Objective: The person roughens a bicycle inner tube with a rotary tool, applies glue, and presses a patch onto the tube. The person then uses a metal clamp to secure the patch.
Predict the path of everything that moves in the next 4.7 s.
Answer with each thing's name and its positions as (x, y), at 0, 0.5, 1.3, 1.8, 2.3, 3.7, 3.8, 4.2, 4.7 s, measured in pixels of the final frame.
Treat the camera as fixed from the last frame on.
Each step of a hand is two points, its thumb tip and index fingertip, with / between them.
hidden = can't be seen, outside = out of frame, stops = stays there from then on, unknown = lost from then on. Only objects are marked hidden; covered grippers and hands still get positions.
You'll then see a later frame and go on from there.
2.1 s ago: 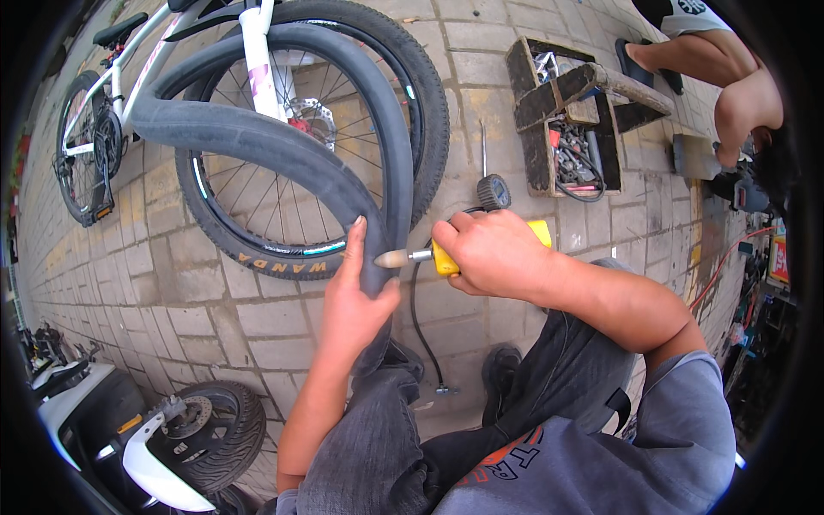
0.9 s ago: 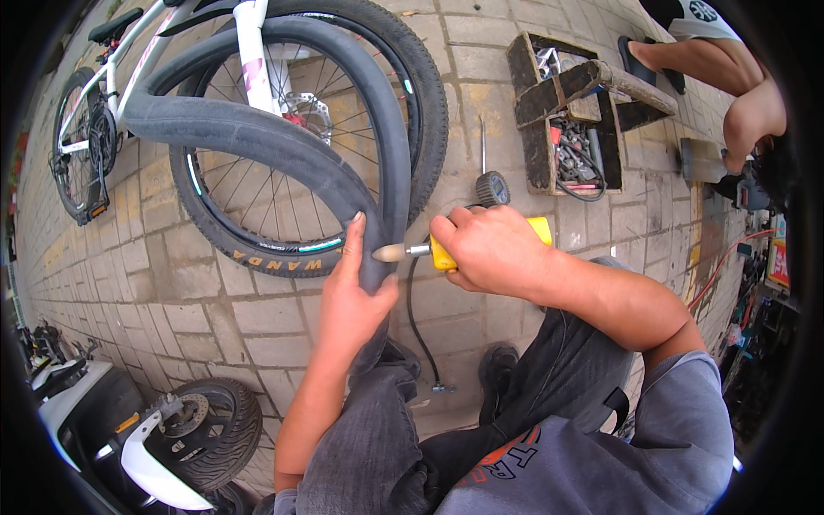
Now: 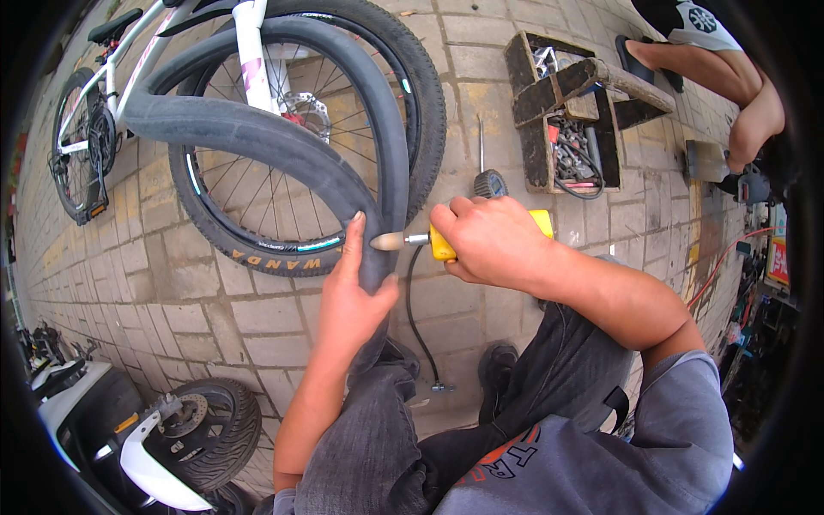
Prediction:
left hand: (389, 279)/(353, 211) (389, 279)/(355, 210) (389, 279)/(356, 211) (389, 278)/(358, 212) (389, 280)/(354, 212) (379, 285)/(335, 214) (381, 285)/(337, 213) (384, 283)/(348, 214) (386, 279)/(346, 214)

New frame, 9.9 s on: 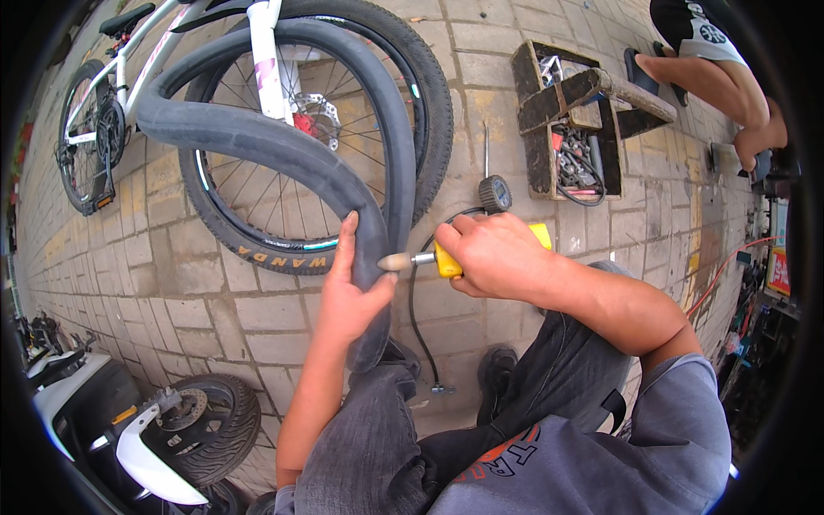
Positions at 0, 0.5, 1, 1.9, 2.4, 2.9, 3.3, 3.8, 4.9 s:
yellow rotary grinding tool: (460, 252) (460, 249) (458, 249) (462, 231) (452, 234) (451, 231) (452, 233) stops
left hand: (390, 277)/(347, 212) (394, 277)/(353, 213) (391, 277)/(350, 212) (371, 267)/(334, 210) (384, 267)/(340, 208) (384, 268)/(343, 209) (385, 268)/(343, 209) (384, 269)/(341, 211) (377, 271)/(334, 209)
right hand: (461, 274)/(460, 243) (460, 269)/(459, 238) (459, 268)/(458, 235) (455, 250)/(456, 220) (437, 253)/(440, 222) (436, 249)/(439, 219) (437, 250)/(440, 221) (440, 259)/(440, 231) (439, 259)/(441, 229)

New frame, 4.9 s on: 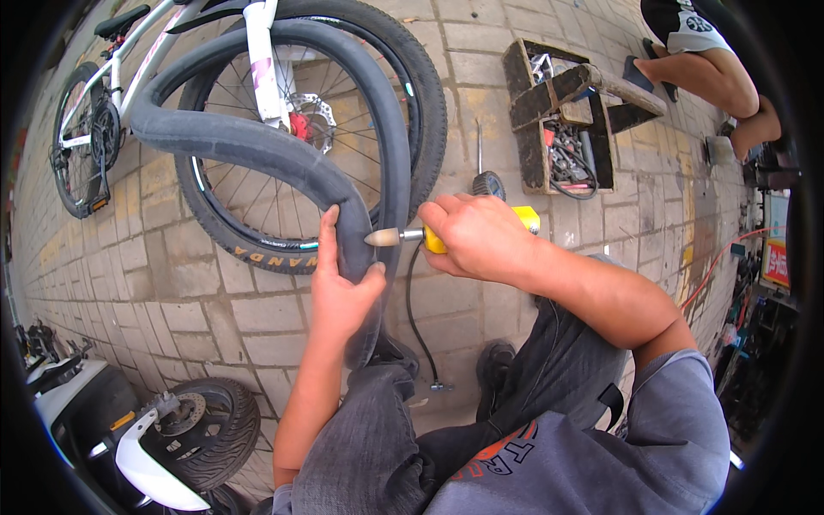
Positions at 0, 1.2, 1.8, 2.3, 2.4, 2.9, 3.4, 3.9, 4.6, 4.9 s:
gray-black bicycle inner tube: (299, 165) (300, 165) (302, 163) (304, 162) (304, 162) (304, 164) (307, 159) (309, 152) stops
left hand: (375, 266)/(331, 205) (374, 263)/(331, 206) (380, 259)/(336, 203) (381, 259)/(337, 205) (382, 259)/(337, 205) (378, 262)/(335, 205) (387, 263)/(346, 204) (392, 263)/(351, 205) stops

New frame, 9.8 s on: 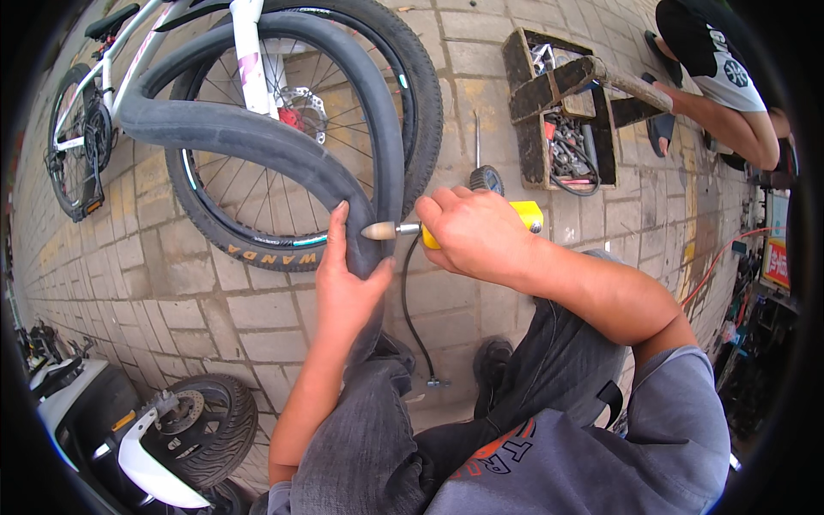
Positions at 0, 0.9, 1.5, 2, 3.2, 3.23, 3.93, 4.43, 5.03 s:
gray-black bicycle inner tube: (300, 154) (301, 150) (302, 149) (301, 151) (294, 160) (294, 161) (296, 159) (292, 169) (291, 170)
left hand: (387, 262)/(344, 205) (387, 262)/(344, 202) (384, 263)/(342, 202) (385, 263)/(342, 203) (378, 264)/(327, 208) (378, 264)/(328, 207) (377, 264)/(329, 206) (379, 267)/(321, 208) (375, 269)/(323, 208)

